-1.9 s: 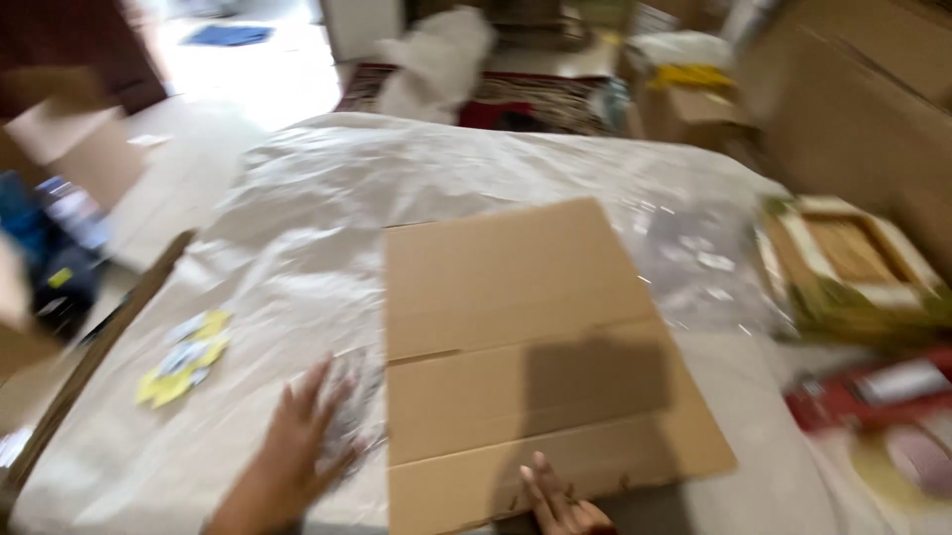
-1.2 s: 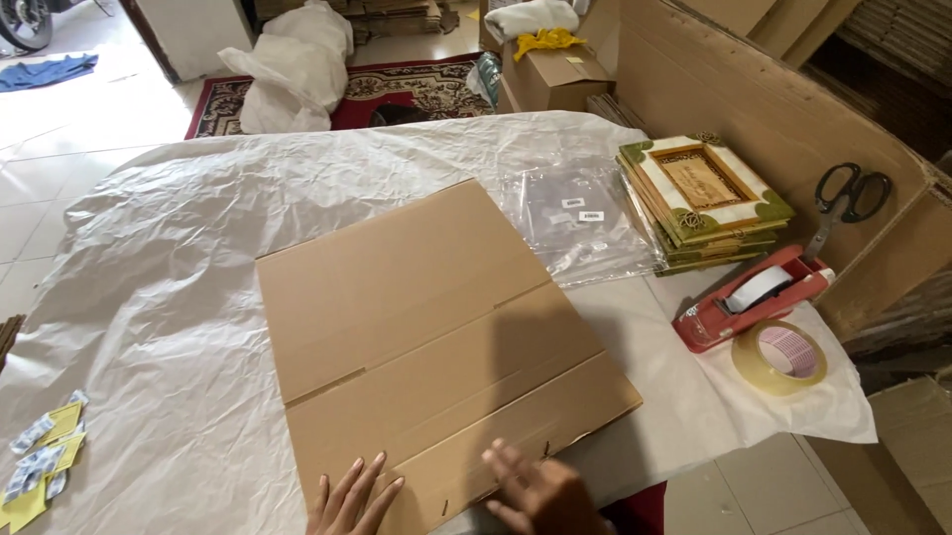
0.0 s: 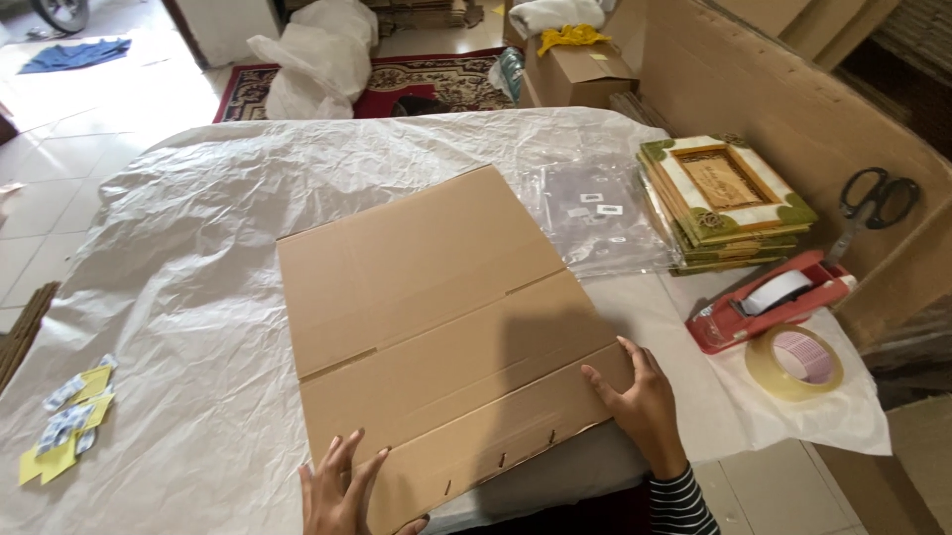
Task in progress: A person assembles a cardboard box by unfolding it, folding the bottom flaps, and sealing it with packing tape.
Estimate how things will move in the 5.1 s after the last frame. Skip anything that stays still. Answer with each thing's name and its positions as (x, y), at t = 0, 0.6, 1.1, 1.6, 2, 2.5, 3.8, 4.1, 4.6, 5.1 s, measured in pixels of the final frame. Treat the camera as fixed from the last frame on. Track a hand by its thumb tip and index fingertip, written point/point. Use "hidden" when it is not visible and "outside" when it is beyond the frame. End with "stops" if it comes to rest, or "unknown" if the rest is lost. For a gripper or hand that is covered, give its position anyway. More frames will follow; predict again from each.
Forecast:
brown cardboard box: (454, 345) (409, 355) (385, 353) (384, 351) (384, 353) (343, 324) (332, 329) (332, 334) (328, 332) (326, 330)
left hand: (429, 522)/(385, 455) outside/(292, 476) outside/(255, 458) (252, 418)/(231, 406) (199, 406)/(176, 397) (120, 389)/(29, 402) (120, 502)/outside (111, 506)/outside (44, 507)/(57, 459) (184, 450)/(21, 505)
right hand: (586, 372)/(620, 339) (551, 399)/(564, 347) (529, 364)/(535, 339) (519, 344)/(532, 318) (510, 342)/(520, 317) (510, 320)/(534, 232) (537, 368)/(582, 277) (521, 382)/(551, 321) (552, 367)/(569, 316) (489, 444)/(516, 421)

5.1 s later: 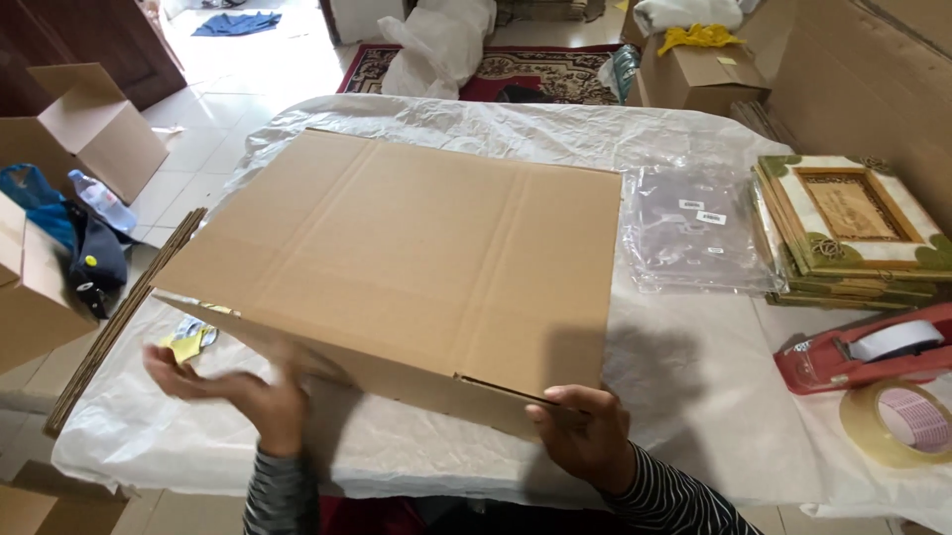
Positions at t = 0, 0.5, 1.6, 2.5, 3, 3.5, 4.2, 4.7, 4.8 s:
brown cardboard box: (409, 275) (397, 284) (465, 255) (476, 165) (523, 192) (489, 202) (480, 204) (467, 206) (467, 210)
left hand: (285, 348)/(173, 356) (466, 469)/(471, 443) (471, 504)/(419, 442) outside outside outside/(299, 19) outside outside outside
right hand: (536, 410)/(565, 394) (478, 482)/(488, 474) (634, 256)/(632, 269) (908, 38)/(867, 36) (845, 3)/outside (653, 99)/outside (514, 86)/(600, 153) (298, 161)/(423, 177) (304, 161)/(433, 182)

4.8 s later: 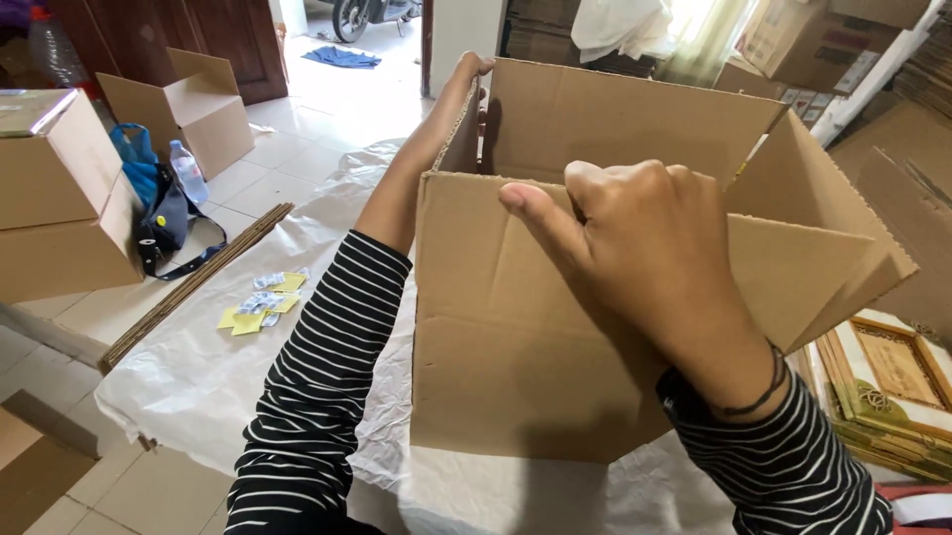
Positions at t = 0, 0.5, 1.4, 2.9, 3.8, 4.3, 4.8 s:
brown cardboard box: (602, 267) (594, 278) (569, 271) (597, 268) (597, 269) (601, 275) (594, 280)
left hand: (477, 54)/(503, 66) (455, 51)/(483, 73) (443, 52)/(474, 67) (457, 51)/(464, 85) (455, 50)/(463, 83) (459, 51)/(465, 80) (463, 50)/(468, 85)
right hand: (514, 192)/(613, 236) (517, 209)/(615, 260) (520, 223)/(609, 262) (507, 338)/(526, 267) (517, 342)/(527, 254) (516, 343)/(563, 174) (540, 341)/(595, 285)

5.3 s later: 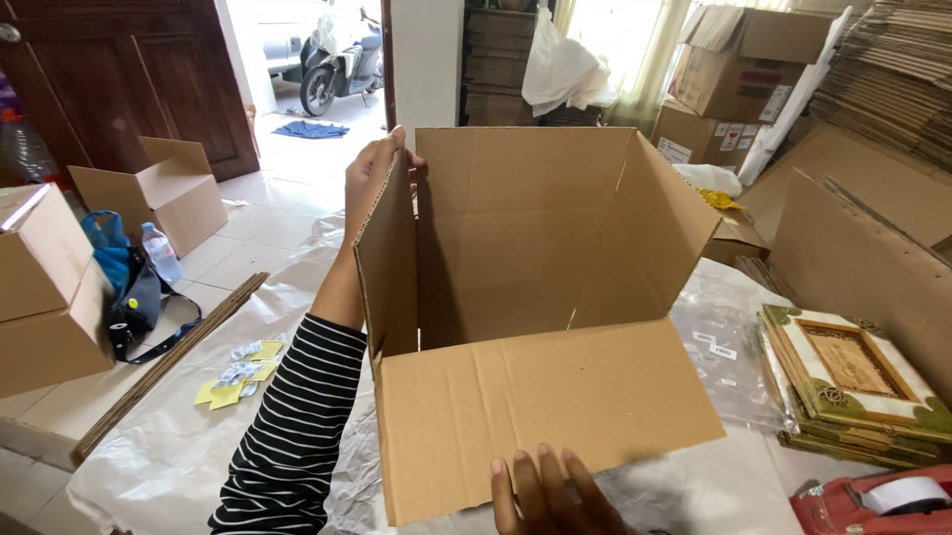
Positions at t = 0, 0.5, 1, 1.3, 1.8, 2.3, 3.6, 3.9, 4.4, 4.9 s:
brown cardboard box: (528, 327) (544, 352) (546, 348) (549, 342) (545, 335) (544, 333) (559, 332) (556, 339) (554, 337) (530, 350)
left hand: (401, 128)/(413, 162) (417, 125)/(420, 160) (431, 128)/(411, 170) (427, 129)/(437, 139) (410, 135)/(442, 162) (461, 162)/(455, 168) (494, 240)/(464, 203) (493, 243)/(459, 205) (473, 264)/(462, 226) (473, 257)/(464, 201)

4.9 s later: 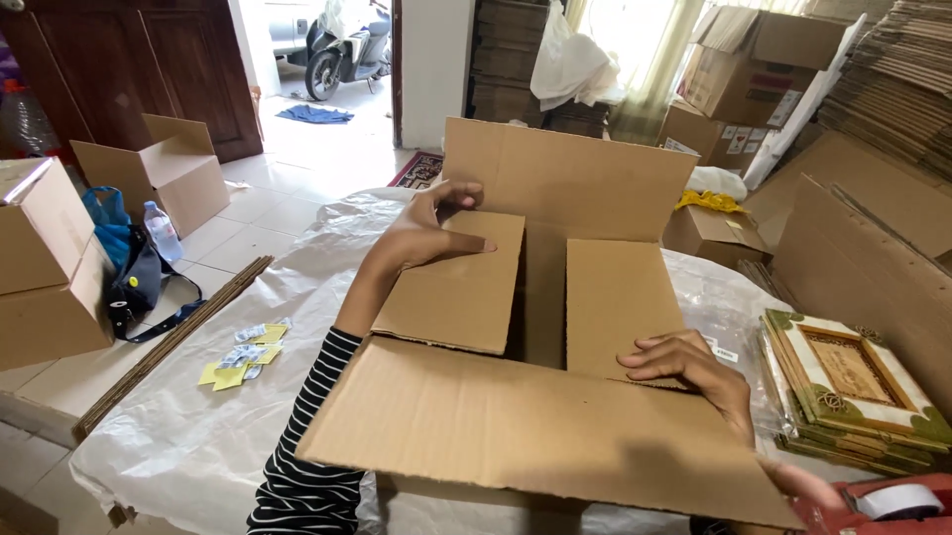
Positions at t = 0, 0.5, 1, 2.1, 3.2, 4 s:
brown cardboard box: (543, 342) (541, 329) (526, 329) (531, 340) stops
left hand: (490, 248)/(481, 192) (474, 243)/(471, 200) (391, 224)/(423, 208) (417, 343)/(433, 293) (511, 361)/(467, 283) (511, 381)/(475, 261)
right hand: (701, 410)/(634, 376) (674, 348)/(707, 325) (649, 335)/(632, 316) (599, 296)/(586, 267) (591, 348)/(565, 285) (574, 392)/(553, 282)

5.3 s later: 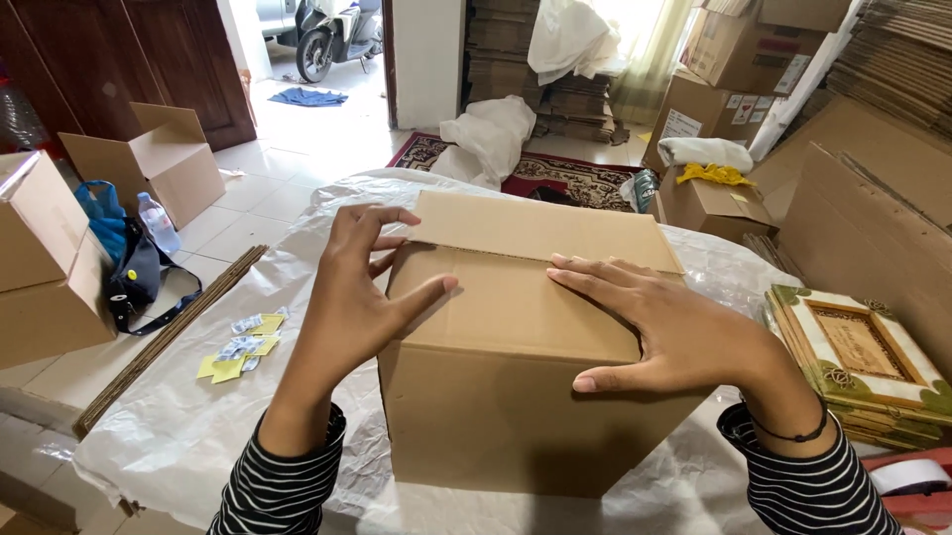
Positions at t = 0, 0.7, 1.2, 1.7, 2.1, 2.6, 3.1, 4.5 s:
brown cardboard box: (538, 345) (535, 342) (528, 336) (522, 331) (532, 324) (528, 321) (541, 316) (538, 316)
left hand: (453, 278)/(421, 224) (452, 296)/(411, 230) (448, 299)/(427, 239) (437, 324)/(456, 250) (430, 310)/(452, 251) (508, 393)/(510, 256) (516, 393)/(518, 258) (523, 395)/(519, 259)
right hand: (575, 388)/(547, 268) (577, 384)/(553, 258) (576, 385)/(551, 259) (584, 386)/(556, 271) (625, 319)/(615, 276) (718, 333)/(695, 269) (804, 327)/(847, 308) (831, 382)/(836, 365)

